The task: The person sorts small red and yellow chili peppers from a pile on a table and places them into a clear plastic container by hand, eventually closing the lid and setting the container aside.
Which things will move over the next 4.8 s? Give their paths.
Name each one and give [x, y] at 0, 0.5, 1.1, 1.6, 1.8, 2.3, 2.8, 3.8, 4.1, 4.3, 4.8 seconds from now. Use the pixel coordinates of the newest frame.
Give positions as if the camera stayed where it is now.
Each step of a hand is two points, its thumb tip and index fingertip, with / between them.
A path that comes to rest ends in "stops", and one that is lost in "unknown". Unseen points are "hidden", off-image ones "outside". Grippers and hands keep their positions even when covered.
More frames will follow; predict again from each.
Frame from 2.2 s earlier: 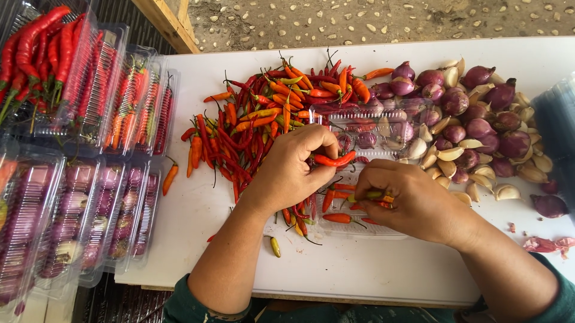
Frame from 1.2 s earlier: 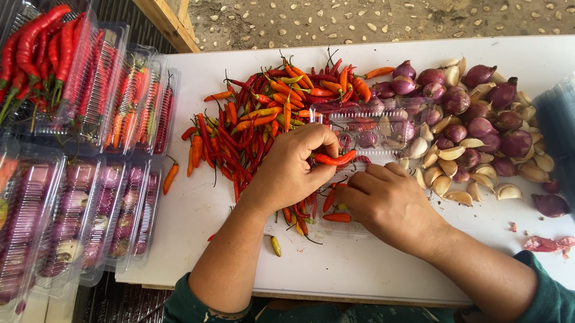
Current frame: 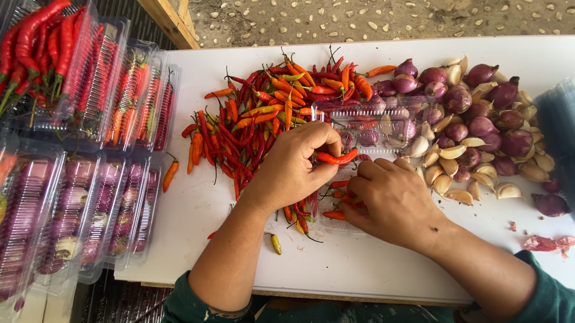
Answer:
curved red-orange chili: [338, 159] [336, 158] [338, 159] [337, 159] [338, 159] [337, 159] [337, 158] [355, 186] [339, 172] [341, 178] [348, 168]
handful of orange and yellow chilies: [357, 205] hidden hidden [358, 209] [369, 213] hidden hidden [385, 189] [387, 193] [379, 200] [380, 202]
left hand: [335, 158]/[336, 157] [333, 158]/[334, 158] [334, 156]/[335, 157] [334, 158]/[334, 157] [334, 157]/[335, 158] [334, 157]/[335, 157] [334, 158]/[335, 157] [352, 191]/[357, 183] [335, 177]/[340, 169] [337, 182]/[340, 176] [358, 177]/[353, 170]
right hand: [344, 205]/[358, 194] [345, 215]/[345, 208] [344, 208]/[339, 216] [351, 212]/[341, 200] [352, 219]/[353, 214] [355, 208]/[357, 204] [358, 214]/[367, 204] [359, 196]/[361, 182] [365, 199]/[365, 192] [360, 207]/[361, 200] [368, 213]/[365, 204]

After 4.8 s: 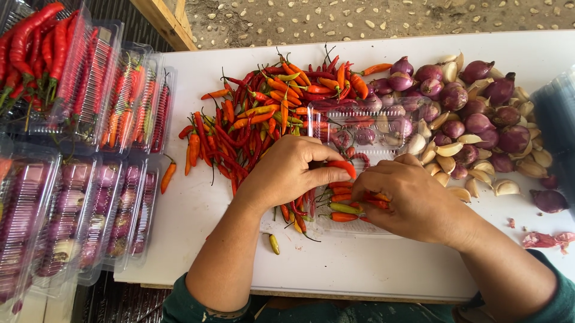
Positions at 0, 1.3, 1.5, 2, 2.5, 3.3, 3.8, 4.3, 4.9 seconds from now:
curved red-orange chili: [343, 166] [354, 181] hidden hidden hidden hidden hidden hidden hidden
handful of orange and yellow chilies: [377, 199] [386, 188] [367, 191] [366, 203] [372, 199] [381, 193] stops
left hand: [354, 174]/[349, 168] [334, 178]/[339, 164] [323, 190]/[326, 179] [335, 187]/[333, 180] [335, 187]/[328, 184] [340, 190]/[340, 187] [348, 192]/[340, 187] [369, 206]/[365, 203] [376, 207]/[379, 186]
right hand: [365, 211]/[362, 202] [365, 191]/[365, 178] [354, 194]/[361, 188] [357, 210]/[365, 200] [350, 216]/[359, 204] [393, 181]/[393, 175] [406, 211]/[419, 199] [416, 196]/[419, 205] [410, 183]/[412, 191]

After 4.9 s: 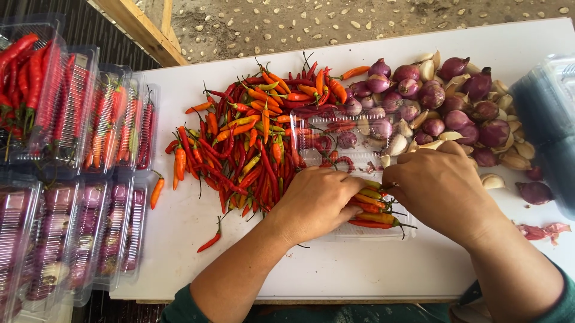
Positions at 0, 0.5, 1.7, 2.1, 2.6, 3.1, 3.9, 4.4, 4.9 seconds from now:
slim orange chili: hidden hidden hidden [261, 127] [338, 163] [346, 188] hidden hidden hidden
left hand: [359, 209]/[362, 189] [360, 202]/[356, 186] [264, 124]/[252, 122] [267, 128]/[256, 132] [332, 172]/[316, 172] [336, 193]/[330, 187] [290, 141]/[293, 137] [235, 121]/[227, 135] [250, 150]/[246, 169]
right hand: [392, 184]/[395, 191] [387, 180]/[389, 178] [355, 171]/[358, 164] [347, 172]/[345, 165] [360, 163]/[382, 106] [350, 197]/[343, 185] [325, 221]/[320, 215] [330, 205]/[329, 200] [333, 201]/[330, 191]

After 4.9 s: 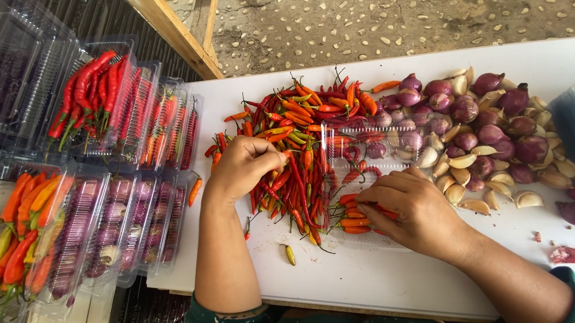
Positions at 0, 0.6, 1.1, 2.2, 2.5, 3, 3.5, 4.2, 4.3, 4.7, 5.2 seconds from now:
small red chili: [277, 161] [352, 193] [347, 199] [349, 198] [349, 198] [349, 198] hidden hidden hidden hidden hidden
long yellow-orange chili: [276, 131] [276, 131] [276, 131] [283, 130] [283, 139] [318, 158] [353, 196] stops
left hand: [284, 156]/[279, 173] [360, 209]/[347, 203] [332, 190]/[330, 184] [284, 141]/[281, 126] [286, 149]/[284, 136] [325, 163]/[324, 132] [341, 203]/[342, 190] [337, 194]/[337, 190] [337, 193]/[336, 191] [339, 189]/[335, 187] [335, 188]/[332, 190]
right hand: [361, 208]/[358, 198] [368, 202]/[360, 193] [363, 210]/[356, 200] [360, 202]/[361, 200] [362, 199]/[360, 199] [369, 194]/[367, 185] [365, 201]/[365, 195] [370, 197]/[368, 192] [370, 199]/[371, 195] stops

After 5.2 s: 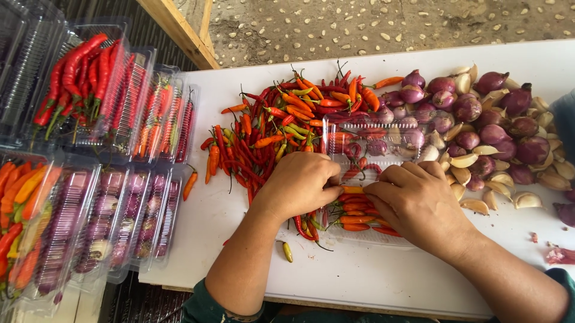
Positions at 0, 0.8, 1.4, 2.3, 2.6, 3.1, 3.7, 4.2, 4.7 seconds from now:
long orange chili: [269, 141] [272, 136] [328, 151] [374, 186] [389, 202] [387, 204] [384, 206] [384, 206] hidden
short orange chili: [308, 154] [308, 154] [308, 154] [308, 154] [308, 154] [308, 154] [308, 153] [340, 173] [363, 195]
left hand: [336, 184]/[332, 186] [279, 143]/[271, 133] [334, 163]/[324, 150] [387, 200]/[381, 188] [369, 206]/[375, 198] [374, 207]/[361, 205] [316, 153]/[300, 150] [350, 182]/[345, 172] [374, 211]/[362, 194]
right hand: [374, 196]/[376, 193] [369, 193]/[369, 187] [393, 168]/[397, 152] [388, 204]/[389, 190] [405, 212]/[406, 206] [392, 214]/[401, 214] [386, 189]/[391, 187] [380, 189]/[379, 170] [377, 207]/[374, 189]

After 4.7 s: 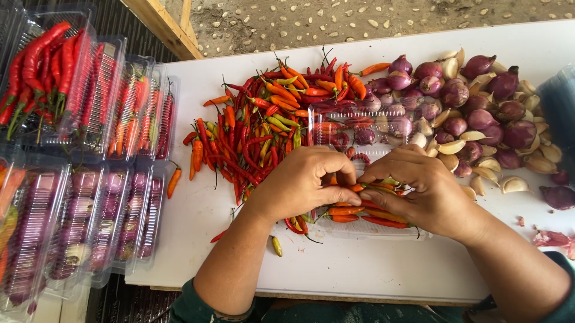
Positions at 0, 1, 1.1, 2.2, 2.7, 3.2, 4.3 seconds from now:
short orange chili: [350, 187] [366, 182] [366, 182] hidden hidden hidden hidden
short red chili: [260, 102] [260, 102] [260, 102] [260, 102] [266, 106] [265, 107] [357, 169]
left hand: [362, 203]/[349, 186] [327, 168]/[316, 164] [317, 172]/[316, 164] [303, 150]/[300, 150] [274, 115]/[271, 97] [275, 120]/[270, 115] [353, 173]/[353, 163]
right hand: [365, 198]/[361, 180] [347, 222]/[343, 219] [348, 217]/[350, 221] [355, 189]/[344, 181] [358, 184]/[348, 177] [356, 186]/[349, 178] [363, 173]/[360, 160]

